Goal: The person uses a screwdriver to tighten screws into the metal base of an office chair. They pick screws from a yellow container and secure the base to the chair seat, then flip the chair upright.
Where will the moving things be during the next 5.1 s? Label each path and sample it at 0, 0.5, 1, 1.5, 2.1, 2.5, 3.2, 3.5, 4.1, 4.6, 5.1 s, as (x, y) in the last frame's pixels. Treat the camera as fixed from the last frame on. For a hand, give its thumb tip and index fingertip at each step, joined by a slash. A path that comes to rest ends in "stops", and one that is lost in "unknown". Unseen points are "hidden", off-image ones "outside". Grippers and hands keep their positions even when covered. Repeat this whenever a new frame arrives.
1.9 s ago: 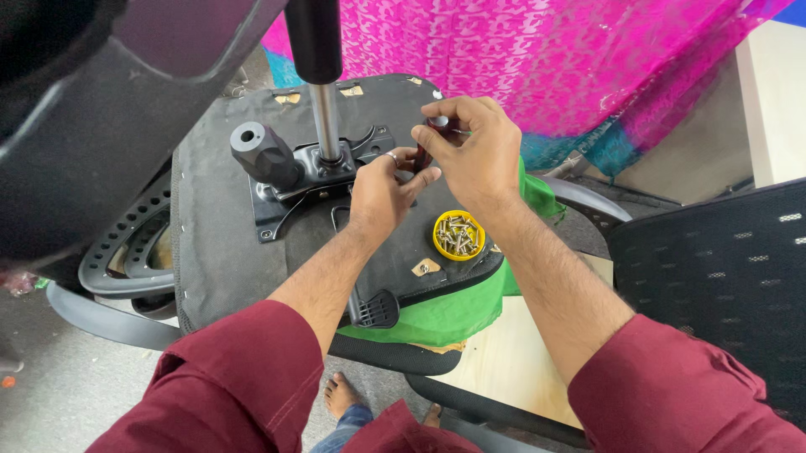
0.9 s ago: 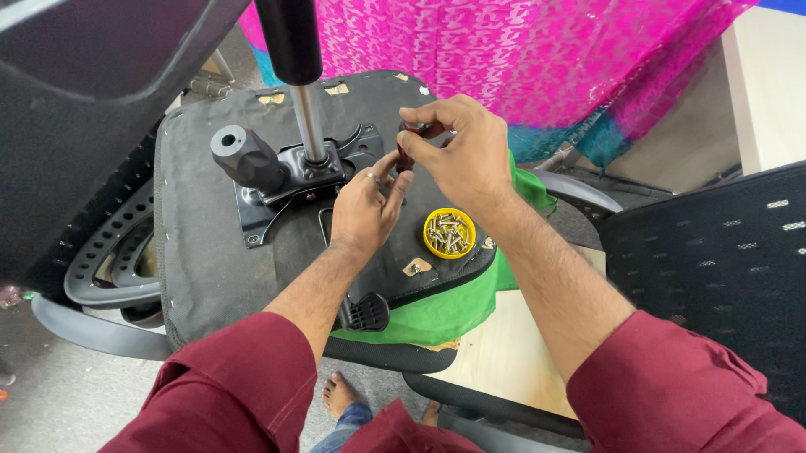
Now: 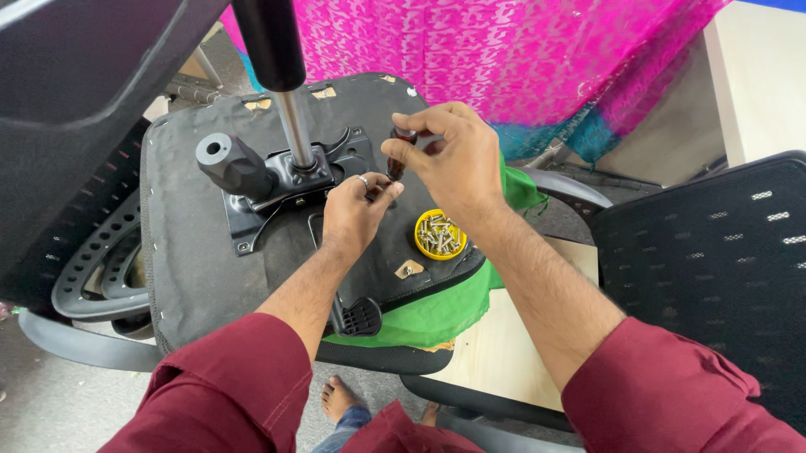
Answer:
red and black screwdriver: (397, 161) (398, 163) (401, 160) (396, 160) (384, 151) (383, 157) hidden hidden (387, 166) (391, 162) (380, 164)
left hand: (399, 190)/(389, 189) (396, 190)/(388, 186) (392, 195)/(386, 186) (393, 192)/(387, 179) (392, 167)/(380, 130) (402, 168)/(389, 152) (402, 179)/(399, 166) (403, 181)/(394, 162) (400, 185)/(393, 162) (405, 182)/(389, 172) (393, 186)/(390, 159)
right hand: (391, 147)/(402, 117) (399, 144)/(404, 118) (403, 139)/(413, 99) (405, 138)/(406, 106) (395, 137)/(388, 111) (383, 138)/(390, 116) (396, 148)/(409, 135) (393, 139)/(405, 123) (387, 149)/(392, 122) (384, 156)/(398, 122) (368, 167)/(377, 124)

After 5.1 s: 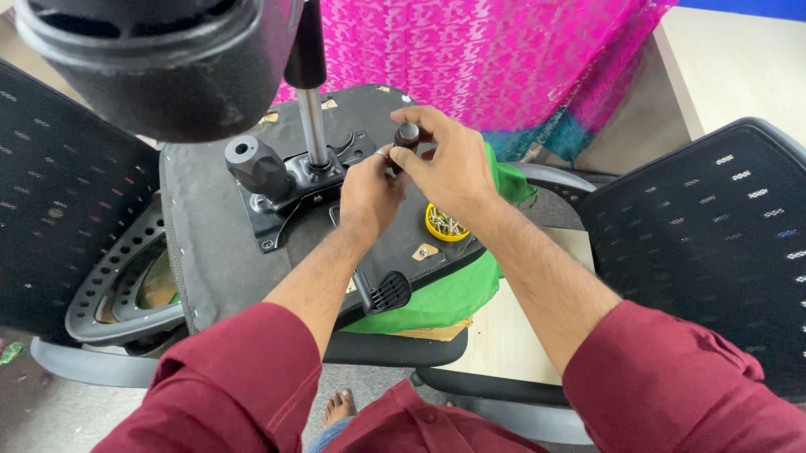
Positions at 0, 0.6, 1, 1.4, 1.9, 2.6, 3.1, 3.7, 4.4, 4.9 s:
red and black screwdriver: (399, 154) (403, 151) (355, 136) (370, 171) (385, 210) (443, 154) (424, 134) (408, 145) (391, 145) (392, 143)
black chair base with gas cylinder and metal mounting plate: (314, 130) (289, 87) (271, 77) (296, 46) (318, 129) stops
left hand: (409, 176)/(403, 153) (384, 192)/(372, 144) (344, 180)/(329, 141) (348, 198)/(321, 152) (394, 228)/(386, 200) (405, 202)/(393, 166) (386, 201)/(390, 182) stops
right hand: (395, 152)/(399, 114) (307, 126)/(362, 47) (214, 128)/(255, 56) (66, 143)/outside (402, 205)/(418, 174) (451, 145)/(492, 121) (425, 125)/(459, 99) (407, 135)/(433, 105) (387, 125)/(399, 95) (392, 120)/(399, 97)

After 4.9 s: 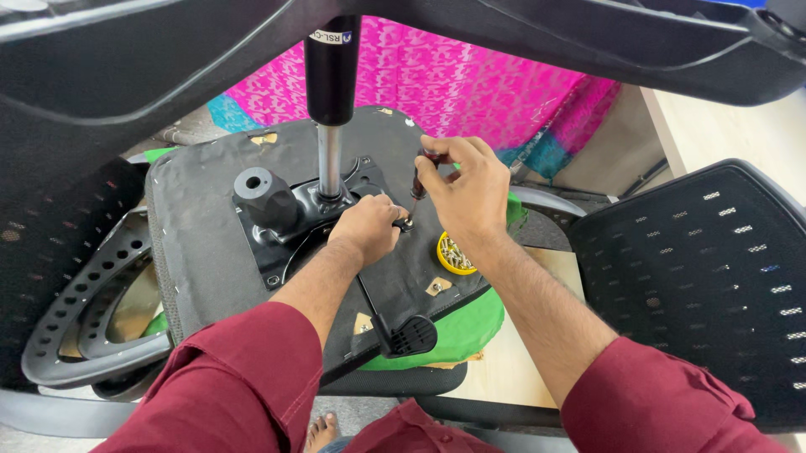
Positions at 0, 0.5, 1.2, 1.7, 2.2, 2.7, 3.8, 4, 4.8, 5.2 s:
red and black screwdriver: (419, 184) (421, 184) (429, 179) (435, 171) (434, 175) (431, 175) (436, 184) (435, 183) (424, 186) (426, 188)
right hand: (420, 161)/(428, 138) (424, 162)/(432, 140) (424, 167)/(432, 149) (425, 166)/(433, 144) (425, 172)/(434, 150) (423, 171)/(430, 147) (438, 164)/(446, 142) (430, 164)/(446, 139) (428, 159)/(441, 142) (435, 163)/(444, 146)

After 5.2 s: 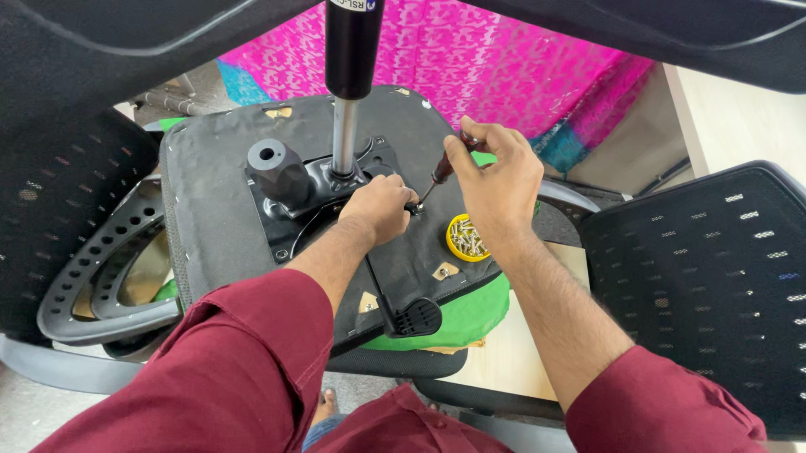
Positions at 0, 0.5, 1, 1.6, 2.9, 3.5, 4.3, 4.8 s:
left hand: (405, 215)/(415, 202) (406, 216)/(415, 202) (429, 192)/(422, 173) (437, 187)/(423, 165) (437, 193)/(425, 163) (439, 192)/(424, 170) (437, 192)/(423, 163) (435, 197)/(429, 164)
right hand: (455, 142)/(466, 124) (449, 142)/(463, 125) (445, 153)/(447, 123) (435, 150)/(441, 125) (436, 154)/(446, 125) stops

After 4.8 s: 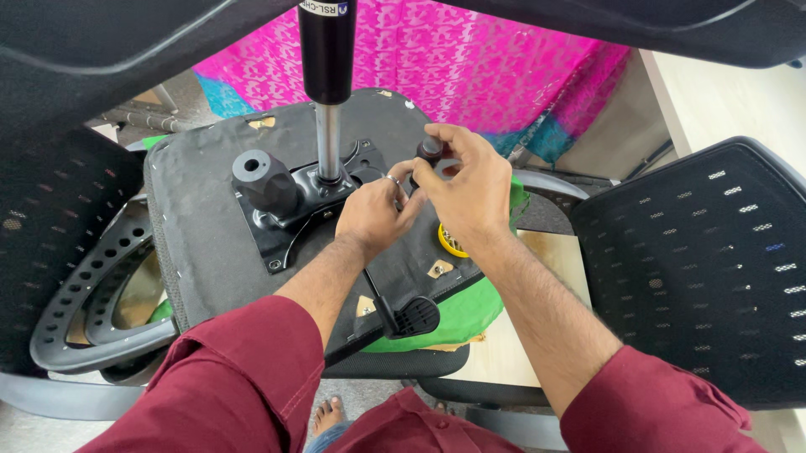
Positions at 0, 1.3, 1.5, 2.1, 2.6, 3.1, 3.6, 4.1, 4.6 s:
red and black screwdriver: (424, 161) (461, 166) (483, 175) (554, 195) (596, 225) (569, 239) (481, 240) (435, 235) (307, 288)
small silver screw: hidden (423, 200) (440, 213) (454, 217) (474, 224) hidden hidden hidden hidden
left hand: (423, 198)/(415, 166) (404, 210)/(408, 180) (400, 211)/(407, 182) (452, 231)/(451, 207) (476, 239)/(467, 223) (444, 228)/(450, 217) (336, 293)/(334, 285) (356, 294)/(354, 279) (281, 311)/(275, 300)
right hand: (418, 161)/(431, 125) (469, 143)/(489, 126) (492, 148)/(517, 134) (593, 172)/(620, 168) (644, 210)/(664, 211) (593, 217)/(617, 215) (474, 219)/(493, 201) (421, 225)/(463, 172) (343, 238)/(367, 203)

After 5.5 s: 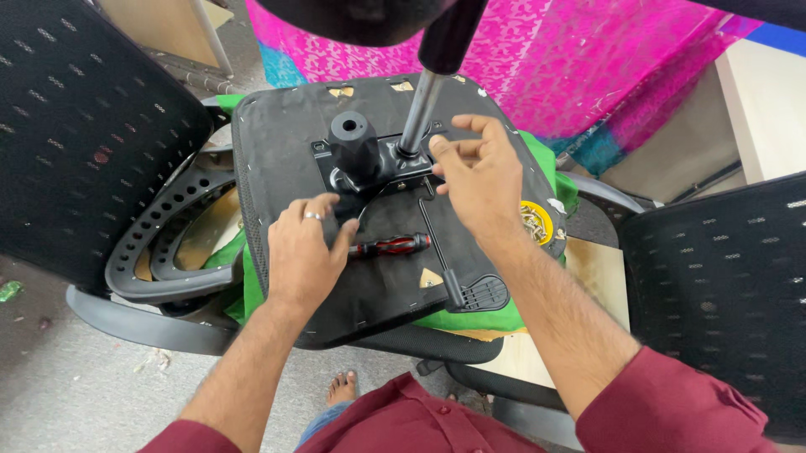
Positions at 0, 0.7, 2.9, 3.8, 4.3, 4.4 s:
red and black screwdriver: (378, 248) (378, 248) (378, 248) (378, 248) (388, 238) (409, 230)
black chair base with gas cylinder and metal mounting plate: (419, 113) (416, 113) (409, 95) (416, 101) stops
left hand: (352, 224)/(334, 199) (360, 113)/(331, 131) (405, 155)/(375, 148) (379, 207)/(354, 177) (363, 224)/(354, 229) (372, 238)/(362, 243)
right hand: (435, 140)/(455, 121) outside unknown

